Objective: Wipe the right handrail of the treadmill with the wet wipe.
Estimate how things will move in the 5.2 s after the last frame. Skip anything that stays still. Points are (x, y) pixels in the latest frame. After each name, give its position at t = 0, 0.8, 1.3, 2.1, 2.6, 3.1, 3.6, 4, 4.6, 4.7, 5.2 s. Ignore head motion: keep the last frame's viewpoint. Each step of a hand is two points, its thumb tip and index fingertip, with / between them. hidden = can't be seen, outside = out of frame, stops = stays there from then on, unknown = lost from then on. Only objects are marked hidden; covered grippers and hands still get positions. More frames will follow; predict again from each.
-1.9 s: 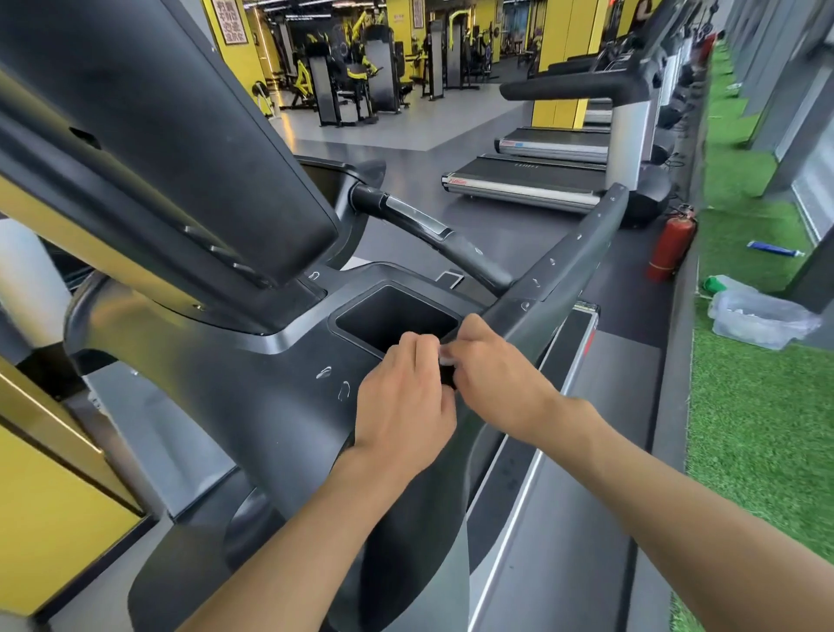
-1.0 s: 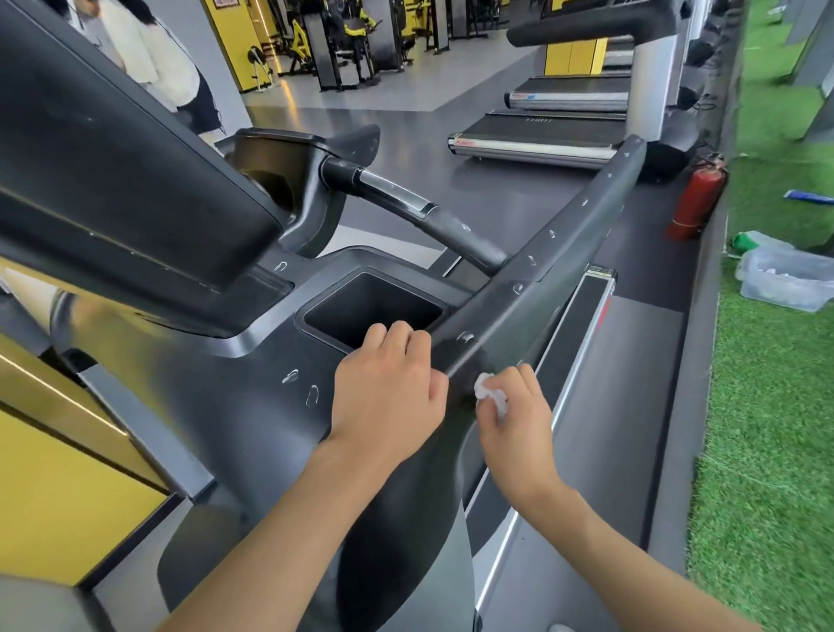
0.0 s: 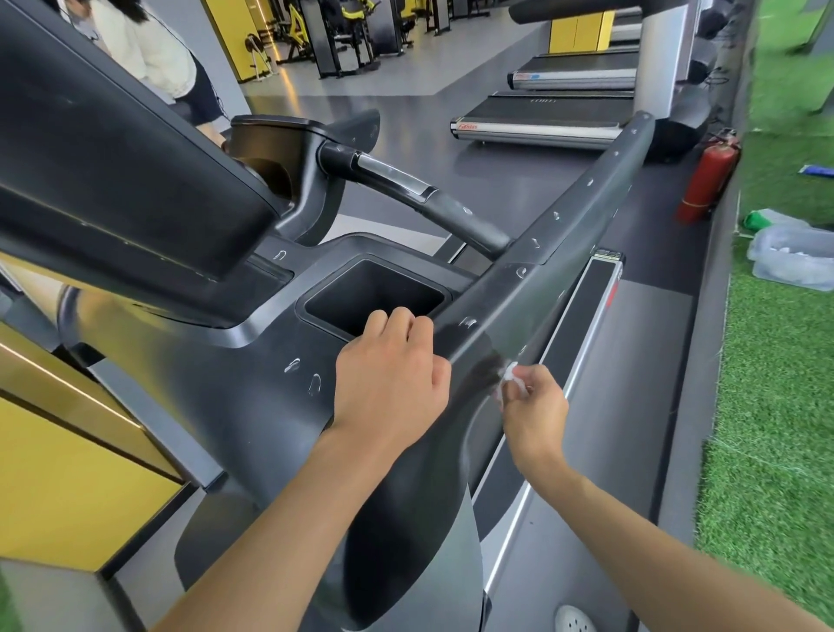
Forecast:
small white wet wipe: (511, 378) (489, 333) (459, 315) (466, 318) (497, 353) (509, 371) (512, 384) (509, 380) (519, 360) (520, 357) (494, 304)
left hand: (417, 353)/(411, 353) (419, 352)/(413, 355) (418, 353)/(411, 358) (443, 343)/(427, 346) (464, 342)/(434, 336) stops
right hand: (517, 384)/(506, 377) (491, 346)/(479, 328) (482, 322)/(465, 327) (496, 328)/(474, 329) (506, 357)/(494, 350) (513, 377)/(500, 370) (522, 389)/(513, 386) (518, 389)/(509, 385) (525, 363)/(515, 359) (524, 359)/(513, 356) (499, 318)/(490, 301)

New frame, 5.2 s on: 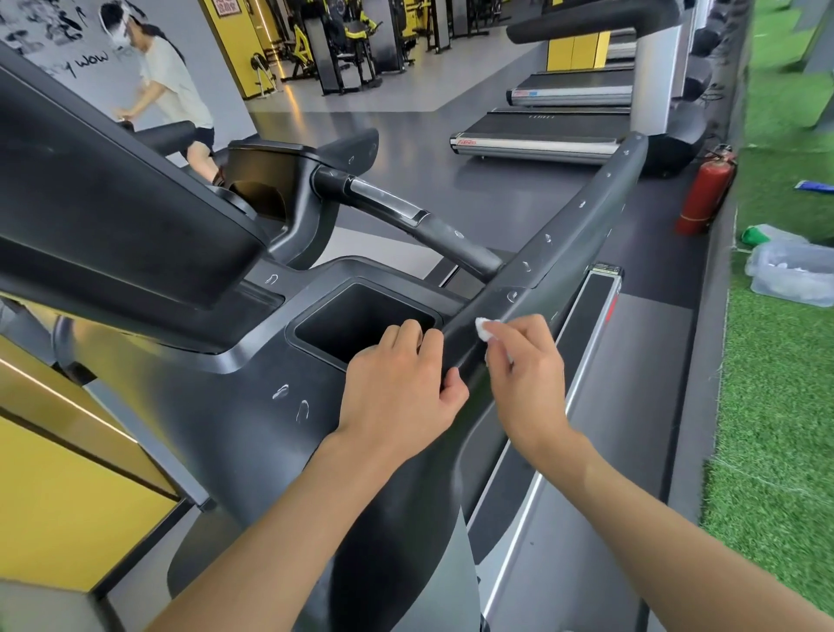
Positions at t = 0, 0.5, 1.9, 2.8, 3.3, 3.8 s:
small white wet wipe: (485, 330) (463, 315) (516, 367) (518, 378) (531, 369) (529, 378)
left hand: (448, 368)/(422, 363) (448, 370)/(432, 362) (464, 351)/(453, 346) (473, 351)/(454, 342) stops
right hand: (489, 343)/(481, 326) (497, 333)/(461, 330) (524, 373)/(511, 367) (526, 388)/(520, 377) (538, 368)/(536, 359) (534, 380)/(538, 375)

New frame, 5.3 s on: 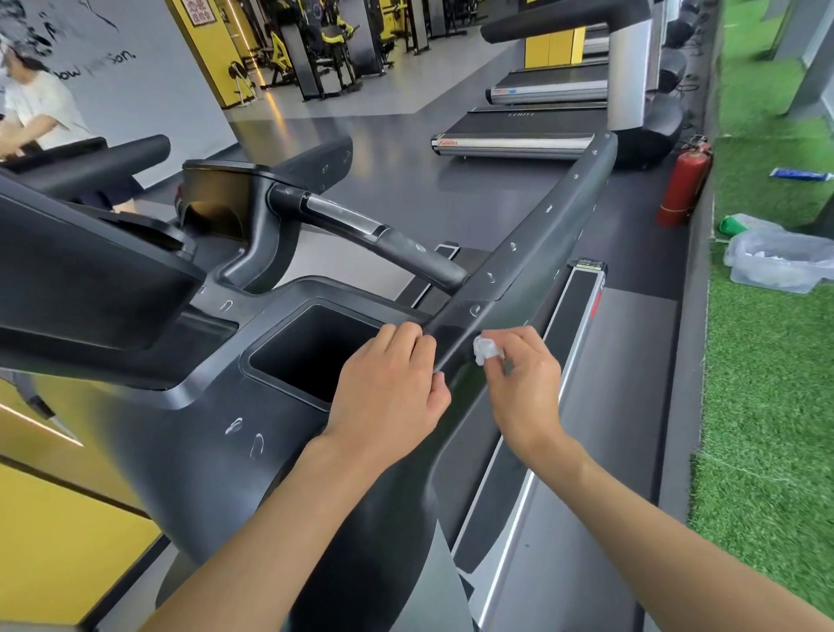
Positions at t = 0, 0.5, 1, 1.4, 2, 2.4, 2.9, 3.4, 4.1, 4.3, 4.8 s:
small white wet wipe: (486, 349) (448, 330) (448, 326) (482, 315) (483, 346) (504, 345) (509, 368) (515, 360) (507, 330) (506, 321) (503, 317)
left hand: (435, 372)/(418, 363) (435, 373)/(418, 363) (433, 376)/(416, 366) (453, 355)/(435, 347) (453, 357)/(435, 340) (464, 348)/(450, 328) (469, 344)/(457, 317) (481, 325)/(456, 312) (484, 320)/(455, 307) stops
right hand: (487, 349)/(474, 355) (466, 326)/(452, 339) (473, 321)/(466, 336) (498, 319)/(487, 321) (491, 348)/(484, 343) (505, 355)/(499, 348) (513, 377)/(510, 369) (515, 365)/(512, 360) (504, 338)/(498, 329) (506, 323)/(496, 319) (509, 320)/(501, 314)

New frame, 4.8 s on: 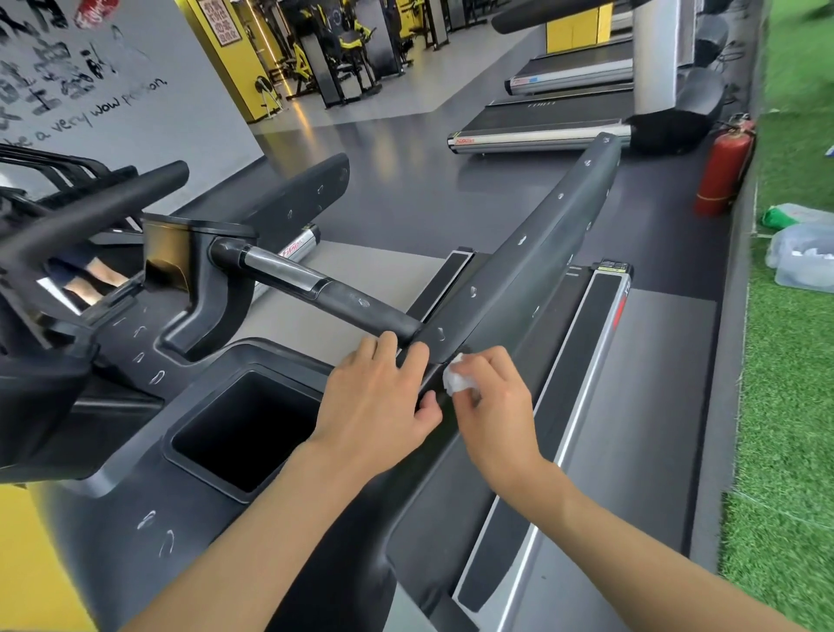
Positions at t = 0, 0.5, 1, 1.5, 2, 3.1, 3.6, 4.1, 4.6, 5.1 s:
small white wet wipe: (456, 378) (477, 388) (484, 410) (482, 418) (492, 394) (479, 356) (482, 352) (500, 372) (504, 387) (513, 367)
left hand: (425, 392)/(404, 369) (448, 380)/(444, 341) (446, 378)/(442, 341) (446, 379)/(446, 343) (449, 377)/(447, 343) (450, 377)/(449, 341) (450, 379)/(450, 343) (465, 357)/(460, 330) stops
right hand: (463, 380)/(452, 376) (471, 406)/(471, 373) (485, 421)/(478, 408) (487, 417)/(485, 410) (493, 396)/(489, 382) (485, 361)/(472, 341) (486, 359)/(472, 342) (500, 382)/(490, 367) (507, 392)/(505, 383) (513, 371)/(507, 363)

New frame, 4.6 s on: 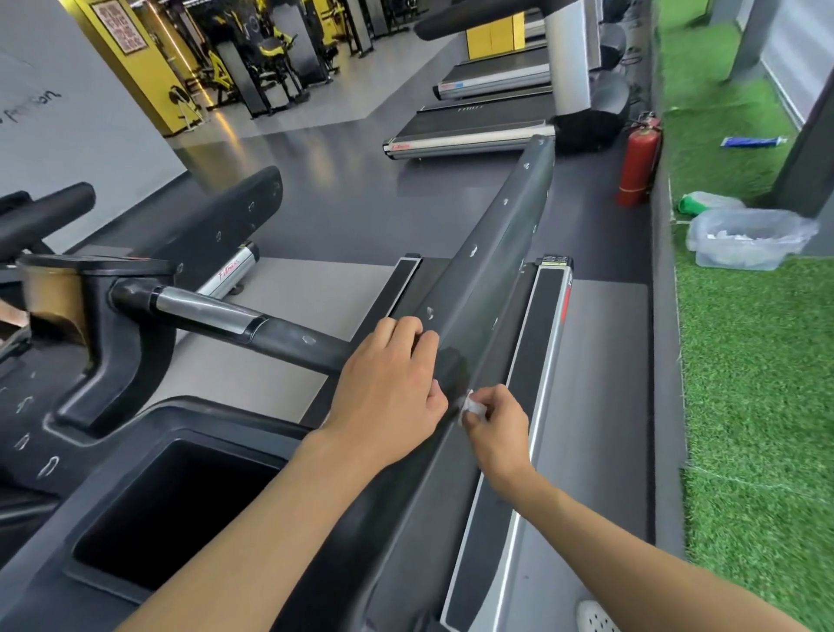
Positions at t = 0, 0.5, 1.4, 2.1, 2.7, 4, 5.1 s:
small white wet wipe: (472, 407) (479, 386) (457, 357) (472, 364) (485, 378) (466, 344) (496, 358)
left hand: (423, 387)/(418, 357) (422, 385)/(419, 355) (427, 384)/(421, 360) (432, 354)/(429, 334) (433, 356)/(429, 332) (434, 354)/(429, 331) (451, 334)/(446, 304)
right hand: (475, 412)/(472, 403) (479, 390)/(473, 383) (457, 357)/(443, 343) (474, 371)/(465, 362) (484, 387)/(483, 377) (467, 343)/(453, 330) (502, 362)/(499, 359)

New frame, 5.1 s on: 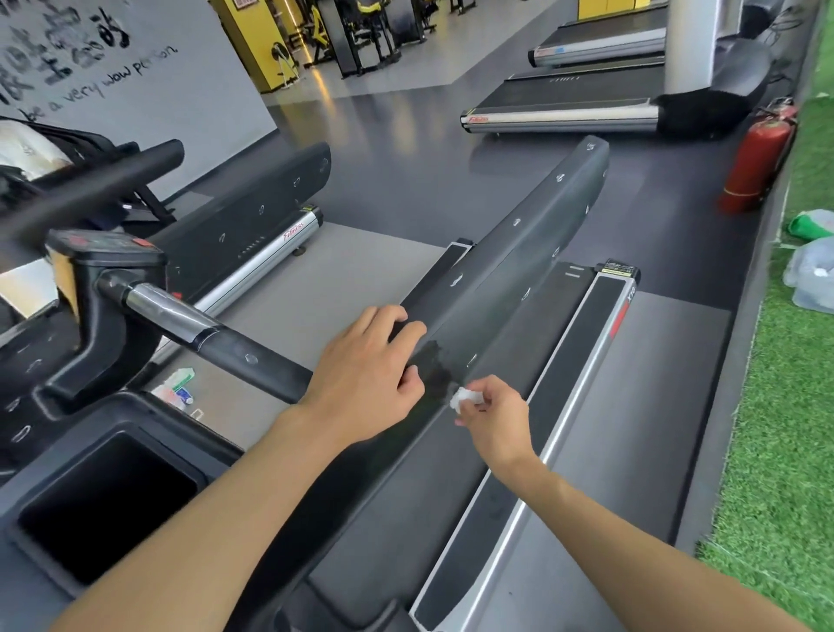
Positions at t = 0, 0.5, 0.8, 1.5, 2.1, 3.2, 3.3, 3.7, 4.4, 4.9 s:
small white wet wipe: (465, 399) (465, 393) (470, 375) (451, 353) (427, 340) (470, 363) (464, 377) (476, 383) (476, 365) (476, 355)
left hand: (406, 372)/(410, 337) (407, 371)/(409, 337) (406, 373)/(409, 338) (407, 375)/(409, 340) (399, 369)/(409, 342) (410, 356)/(418, 331) stops
right hand: (472, 403)/(466, 401) (472, 393)/(465, 394) (465, 377)/(453, 379) (455, 356)/(449, 356) (446, 358)/(425, 342) (467, 372)/(454, 361) (464, 379)/(453, 370) (476, 386)/(469, 383) (478, 369)/(466, 367) (482, 358)/(467, 356)

